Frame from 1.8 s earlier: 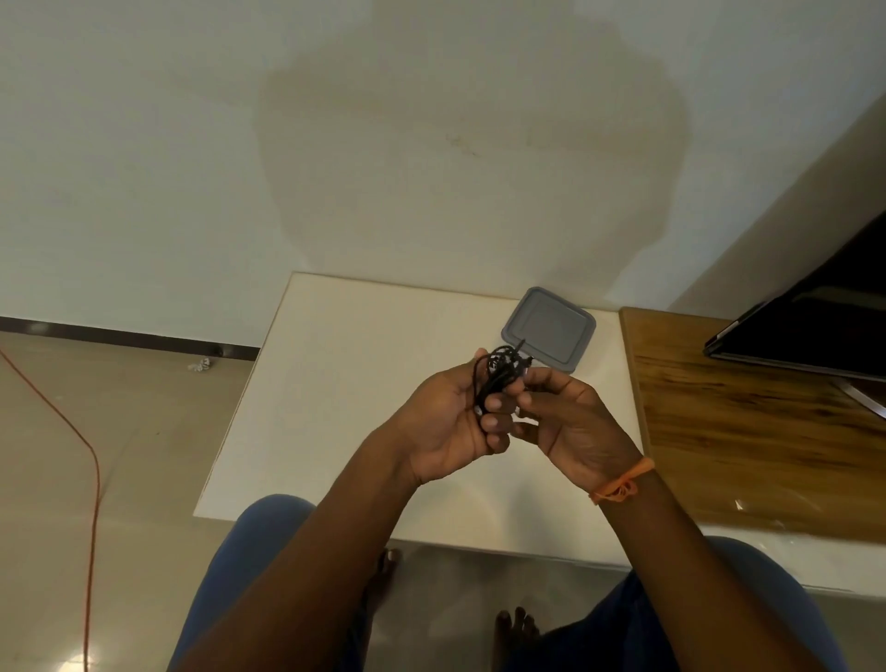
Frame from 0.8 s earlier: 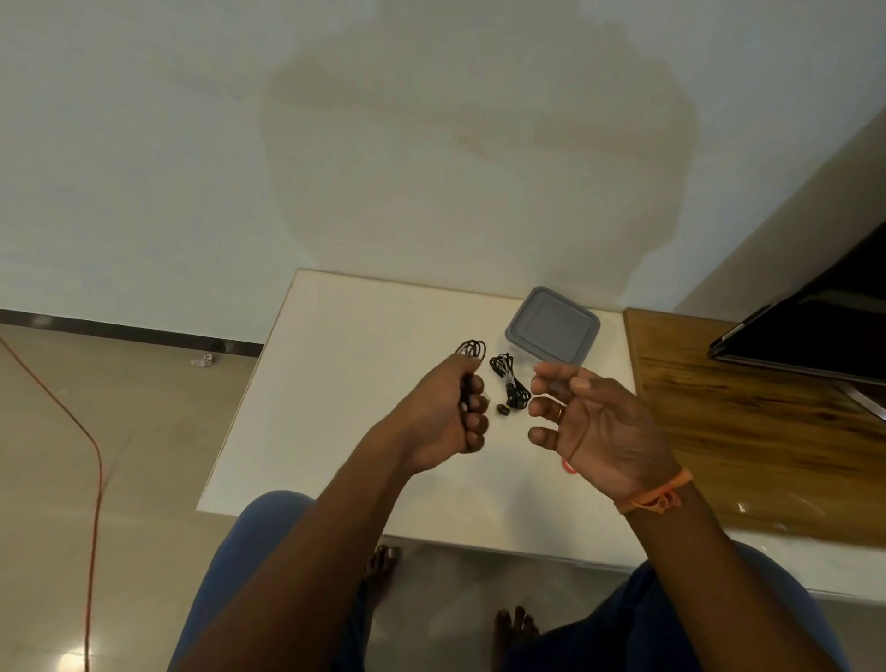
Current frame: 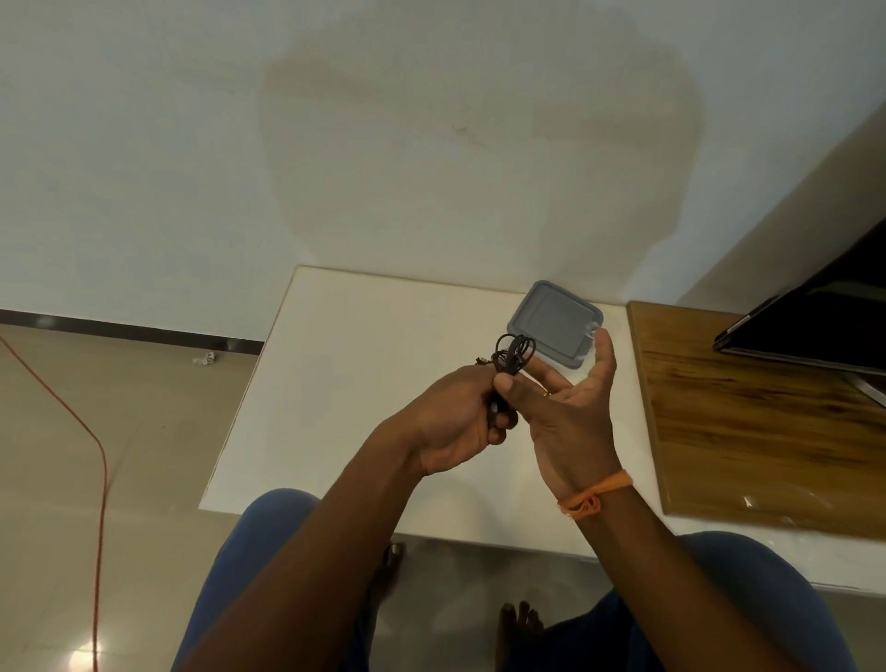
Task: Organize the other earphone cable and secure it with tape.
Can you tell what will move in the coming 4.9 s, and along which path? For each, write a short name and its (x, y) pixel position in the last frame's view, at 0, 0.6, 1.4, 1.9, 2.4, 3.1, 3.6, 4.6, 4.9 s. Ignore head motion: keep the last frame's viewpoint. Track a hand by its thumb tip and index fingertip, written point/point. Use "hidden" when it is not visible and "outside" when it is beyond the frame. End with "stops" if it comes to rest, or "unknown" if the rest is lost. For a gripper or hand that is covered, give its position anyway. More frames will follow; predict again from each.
black earphones with silver earbuds: (508, 371) (527, 381) (489, 356) (510, 370) (520, 369) (514, 362) (530, 359) (507, 371) (519, 365)
left hand: (507, 378)/(528, 389) (523, 382)/(528, 410) (479, 361)/(492, 391) (498, 379)/(500, 403) (530, 391)/(529, 405) (497, 365)/(507, 400) (505, 359)/(515, 399) (512, 379)/(529, 401) (450, 337)/(451, 328)
right hand: (498, 385)/(580, 321) (519, 377)/(620, 315) (550, 371)/(528, 350) (519, 383)/(510, 375) (514, 387)/(505, 385) (527, 389)/(515, 381) (515, 375)/(513, 375) (516, 368)/(527, 354) (529, 349)/(537, 343)

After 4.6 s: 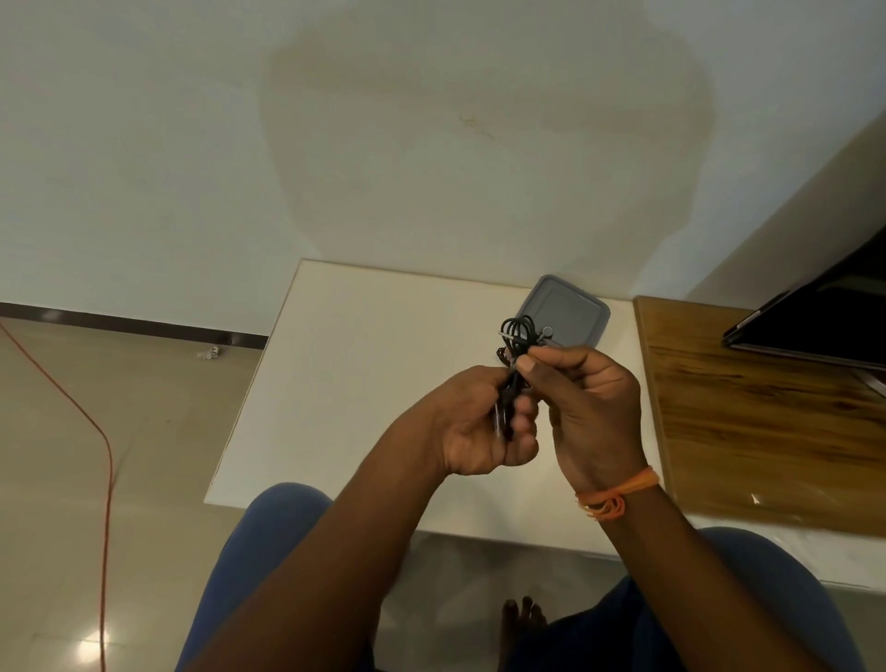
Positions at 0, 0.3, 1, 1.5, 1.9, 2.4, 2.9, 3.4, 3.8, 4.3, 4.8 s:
black earphones with silver earbuds: (514, 367) (526, 361) (530, 354) (526, 351) (526, 346) (558, 338) (536, 337) (525, 334) (529, 334) (535, 348) (523, 341)
left hand: (519, 375)/(536, 398) (456, 332)/(457, 323) (513, 352)/(538, 355) (510, 342)/(535, 340) (507, 335)/(532, 341) (545, 323)/(567, 336) (509, 334)/(529, 349) (498, 325)/(517, 339) (505, 324)/(524, 349) (524, 340)/(545, 357) (510, 326)/(530, 335)
right hand: (523, 364)/(535, 349) (537, 345)/(545, 339) (533, 356)/(539, 341) (531, 348)/(540, 335) (527, 348)/(536, 331) (570, 343)/(562, 316) (553, 362)/(552, 349) (520, 370)/(512, 354) (525, 364)/(530, 338) (550, 346)/(573, 314) (535, 354)/(553, 330)

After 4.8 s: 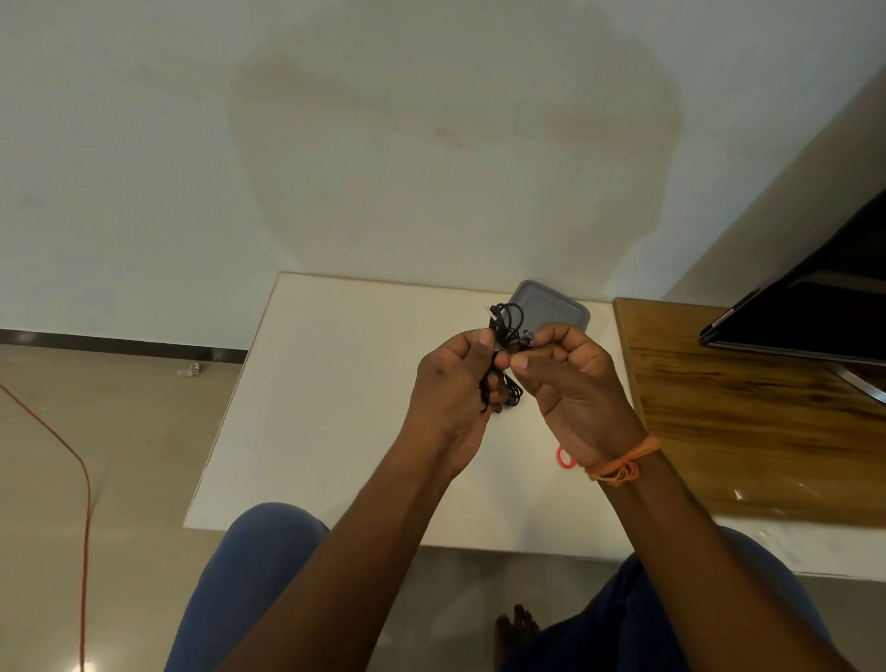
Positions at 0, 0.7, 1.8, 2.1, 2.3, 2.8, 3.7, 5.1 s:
black earphones with silver earbuds: (500, 349) (518, 358) (511, 391) (506, 382) (499, 376) (487, 377) (481, 381) (471, 369)
left hand: (486, 335)/(507, 343) (504, 350)/(518, 321) (506, 382)/(494, 341) (502, 365)/(487, 341) (495, 363)/(487, 348) (484, 353)/(488, 355) (483, 357)/(492, 366) (481, 383)/(490, 379)
right hand: (511, 362)/(529, 337) (516, 367)/(523, 324) (528, 341)/(494, 338) (512, 366)/(506, 336) (512, 362)/(498, 357) (500, 373)/(494, 360) (502, 371)/(491, 358) (493, 376)/(484, 367)

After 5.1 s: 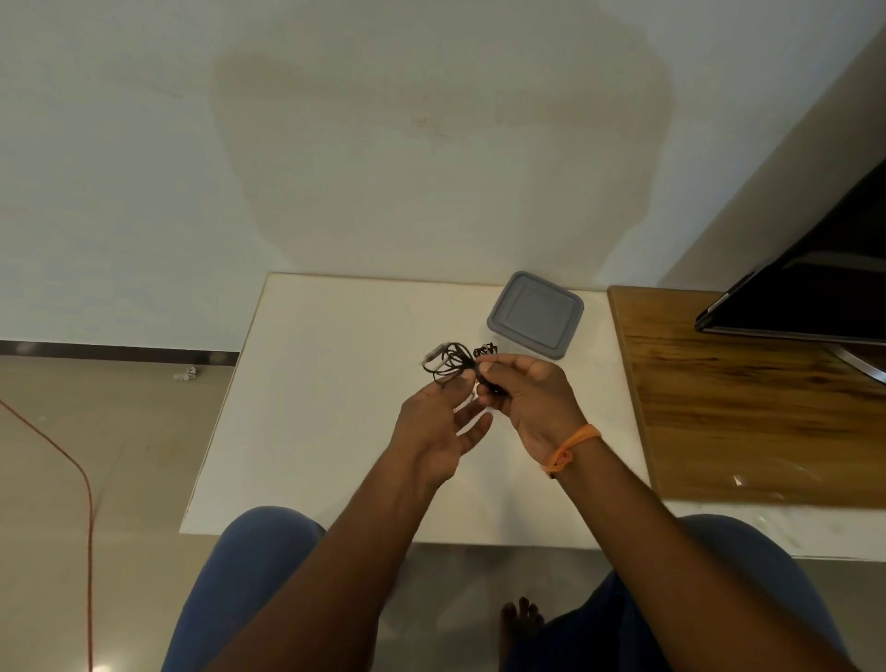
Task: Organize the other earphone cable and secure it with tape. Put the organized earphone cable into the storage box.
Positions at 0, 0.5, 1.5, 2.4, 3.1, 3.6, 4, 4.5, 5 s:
black earphones with silver earbuds: (462, 364) (427, 370) (410, 392) stops
black earphones with black earbuds: (486, 352) (486, 352) (486, 352) (513, 368) (472, 345) (458, 357) stops
gray square lid: (536, 314) (536, 314) (536, 314) (536, 314) (534, 307) (510, 378) (499, 403) (493, 399) (500, 409)
clear plastic storage box: (526, 348) (526, 348) (526, 348) (526, 348) (521, 342) (507, 395) (499, 420) (495, 418) (502, 433)
roll of clear tape: hidden (448, 429) (461, 457) hidden (604, 414) stops
left hand: (474, 377)/(483, 373) (448, 379)/(444, 382) (397, 387)/(405, 384) (498, 425)/(514, 385) (441, 401)/(455, 378) (488, 474)/(501, 427) (496, 465)/(495, 438) (488, 465)/(483, 433) (505, 440)/(494, 396)
right hand: (486, 370)/(477, 362) (446, 380)/(439, 371) (476, 440)/(487, 438) (553, 394)/(565, 377) (542, 332)/(569, 325) (512, 418)/(545, 375) (531, 433)/(553, 397) (548, 399)/(530, 409) (519, 408)/(540, 396)

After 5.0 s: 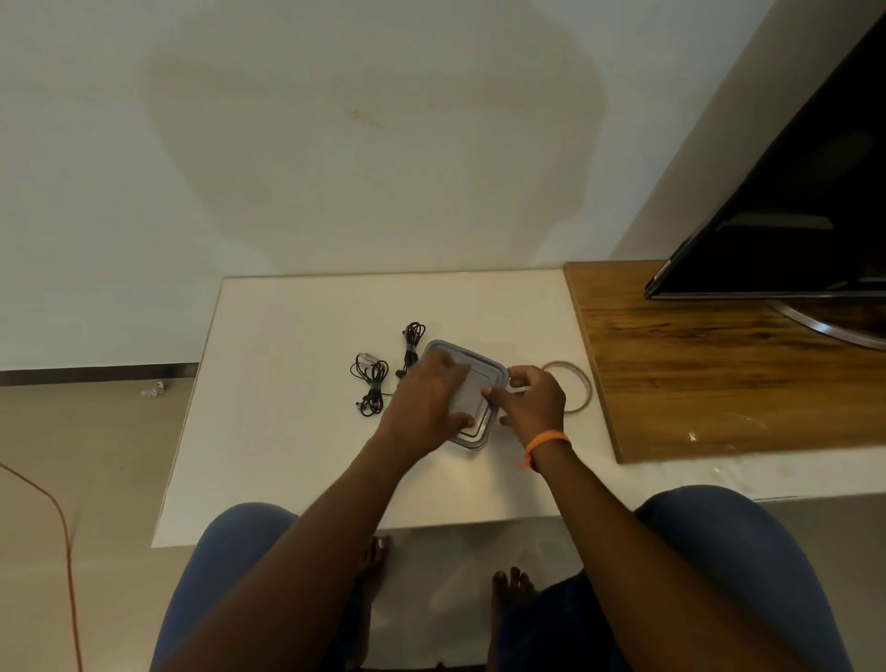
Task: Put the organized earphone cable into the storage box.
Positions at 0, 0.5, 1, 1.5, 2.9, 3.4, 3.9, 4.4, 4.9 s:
black earphones with silver earbuds: (371, 384) (371, 384) (371, 384) (371, 384) (368, 377) (365, 376) (387, 371) (423, 375) (424, 384)
black earphones with black earbuds: (411, 346) (411, 346) (411, 346) (411, 346) hidden (387, 311) (436, 401) stops
gray square lid: (461, 392) (458, 397) (457, 401) (419, 403) (323, 340) stops
clear plastic storage box: (464, 414) (459, 412) (463, 400) (453, 401) (430, 405) stops
left hand: (470, 421)/(457, 380) (472, 418)/(450, 344) (470, 424)/(465, 351) (384, 382)/(389, 368) (388, 377)/(355, 391) (377, 386)/(362, 391) (413, 367)/(395, 385) (439, 382)/(429, 393) (443, 397)/(417, 400)
right hand: (482, 389)/(503, 376) (479, 387)/(500, 372) (509, 352)/(502, 384) (497, 391)/(497, 380) (400, 350)/(407, 335) (414, 312)/(436, 308) (459, 404)/(466, 392) (476, 377)/(481, 374) (479, 398)/(477, 381)

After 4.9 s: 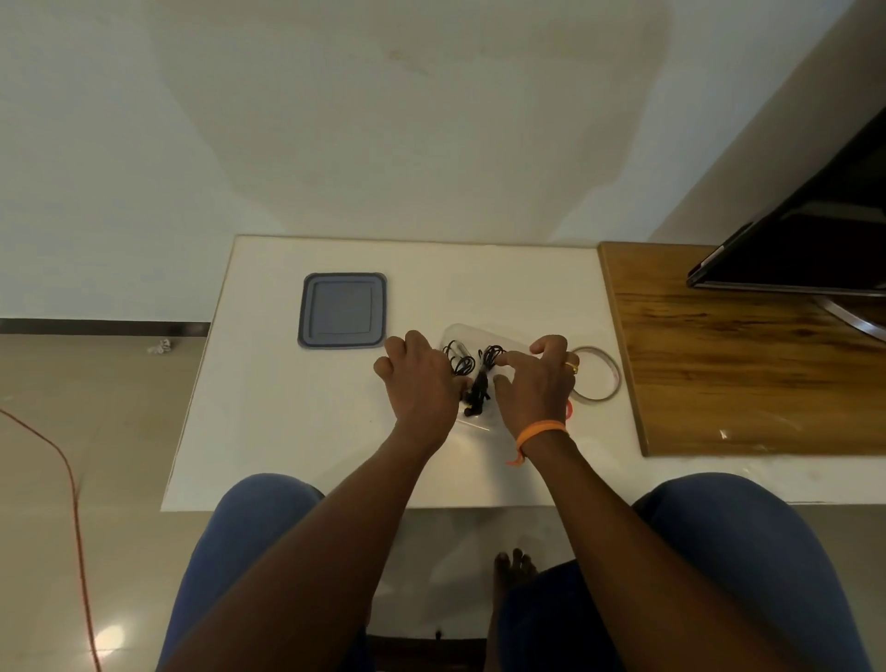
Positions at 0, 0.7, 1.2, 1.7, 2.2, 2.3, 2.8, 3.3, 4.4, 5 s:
black earphones with silver earbuds: (458, 364) (449, 387) (449, 387) (449, 387) hidden hidden hidden hidden hidden hidden
black earphones with black earbuds: (482, 381) (487, 398) (487, 398) (487, 398) hidden hidden hidden hidden hidden hidden
gray square lid: (343, 309) (344, 312) (439, 283) (479, 364) (475, 380) (476, 381) (470, 379) (471, 380) (477, 380) (469, 316)
clear plastic storage box: (483, 380) (483, 380) (483, 380) (483, 380) (483, 380) (483, 380) (474, 405) (472, 404) (480, 394) (476, 334)
left hand: (466, 376)/(437, 377) (369, 354)/(374, 355) (394, 291)/(399, 302) (420, 334)/(418, 338) (435, 373)/(432, 342) (435, 367)/(425, 343) (429, 373)/(430, 369) (430, 372)/(427, 366) (436, 355)/(433, 396) (437, 352)/(423, 336)
right hand: (503, 379)/(502, 361) (509, 367)/(509, 356) (511, 332)/(526, 320) (529, 361)/(527, 376) (509, 397)/(520, 399) (506, 401)/(524, 378) (517, 396)/(512, 384) (519, 400)/(515, 383) (445, 369)/(517, 332) (488, 330)/(507, 296)

